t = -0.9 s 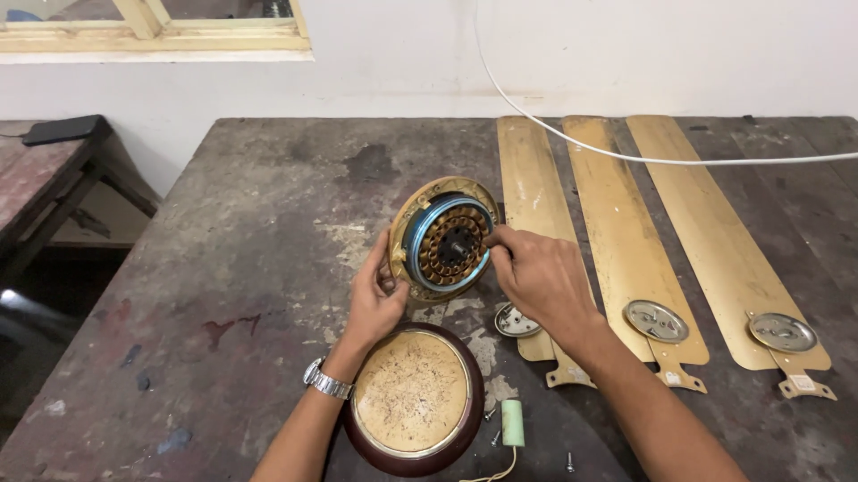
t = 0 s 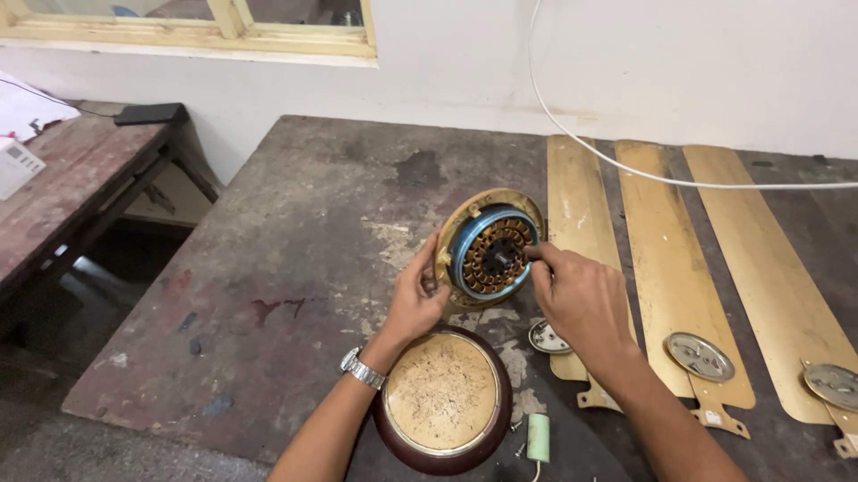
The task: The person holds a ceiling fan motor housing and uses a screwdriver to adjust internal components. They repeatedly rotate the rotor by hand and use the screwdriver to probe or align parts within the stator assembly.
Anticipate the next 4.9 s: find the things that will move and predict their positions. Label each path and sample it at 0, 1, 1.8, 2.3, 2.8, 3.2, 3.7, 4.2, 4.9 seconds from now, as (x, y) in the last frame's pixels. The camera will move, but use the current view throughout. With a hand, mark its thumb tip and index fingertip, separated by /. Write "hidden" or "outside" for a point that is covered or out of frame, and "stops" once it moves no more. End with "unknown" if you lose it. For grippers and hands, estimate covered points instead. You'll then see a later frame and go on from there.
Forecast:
thin screwdriver with dark handle: (532, 256) (542, 248) (541, 252) (530, 259) (523, 260) (520, 260) (537, 251) (536, 253) (576, 285)
left hand: (445, 288)/(434, 228) (443, 288)/(432, 227) (442, 291)/(434, 227) (444, 294)/(436, 229) (441, 293)/(437, 228) (441, 293)/(436, 231) (441, 289)/(429, 228) (448, 290)/(439, 227) (467, 287)/(463, 229)
right hand: (537, 260)/(530, 251) (551, 247)/(543, 245) (550, 252)/(544, 250) (530, 272)/(529, 255) (539, 280)/(522, 256) (534, 279)/(520, 254) (545, 266)/(537, 248) (545, 266)/(529, 243) (583, 290)/(579, 296)

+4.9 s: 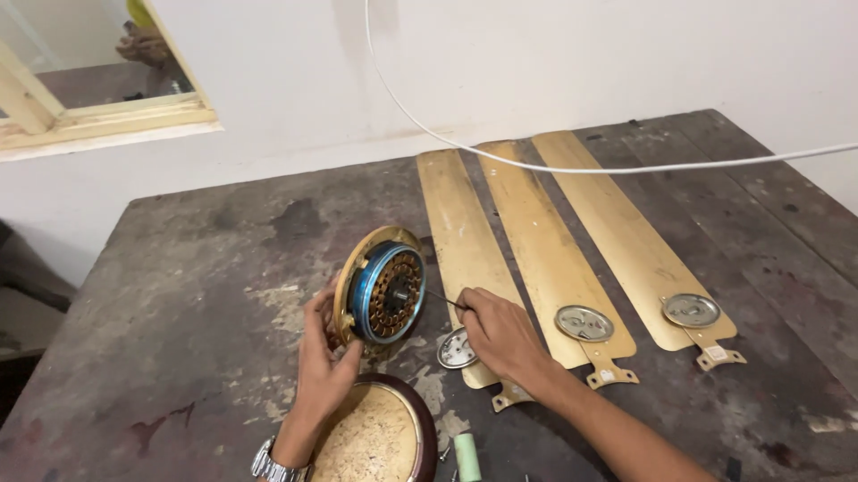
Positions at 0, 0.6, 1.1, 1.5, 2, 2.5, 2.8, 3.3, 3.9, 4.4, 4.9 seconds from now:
ceiling fan motor with gold housing, blue ring and copper coils: (382, 287) (383, 289) (383, 294) (390, 298) (379, 297) (375, 291) (372, 294) (369, 291) (367, 296) (364, 294) (361, 289)
thin screwdriver with dark handle: (457, 304) (415, 304) (425, 291) (411, 327) (407, 323) (403, 318) (401, 316) (450, 289) (403, 282) (414, 284) (411, 301)
left hand: (355, 340)/(334, 284) (360, 347)/(344, 279) (361, 350)/(344, 281) (362, 350)/(352, 287) (356, 344)/(337, 287) (357, 348)/(336, 289) (353, 346)/(330, 286) (346, 343)/(326, 280) (343, 349)/(324, 286) stops
right hand: (464, 308)/(464, 313) (402, 307)/(420, 265) (402, 287)/(420, 303) (407, 317)/(423, 304) (399, 296)/(406, 317) (398, 291)/(399, 320) (405, 308)/(410, 293) (432, 291)/(435, 286) (413, 291)/(404, 280) (422, 298)/(410, 290) (416, 314)/(411, 304)

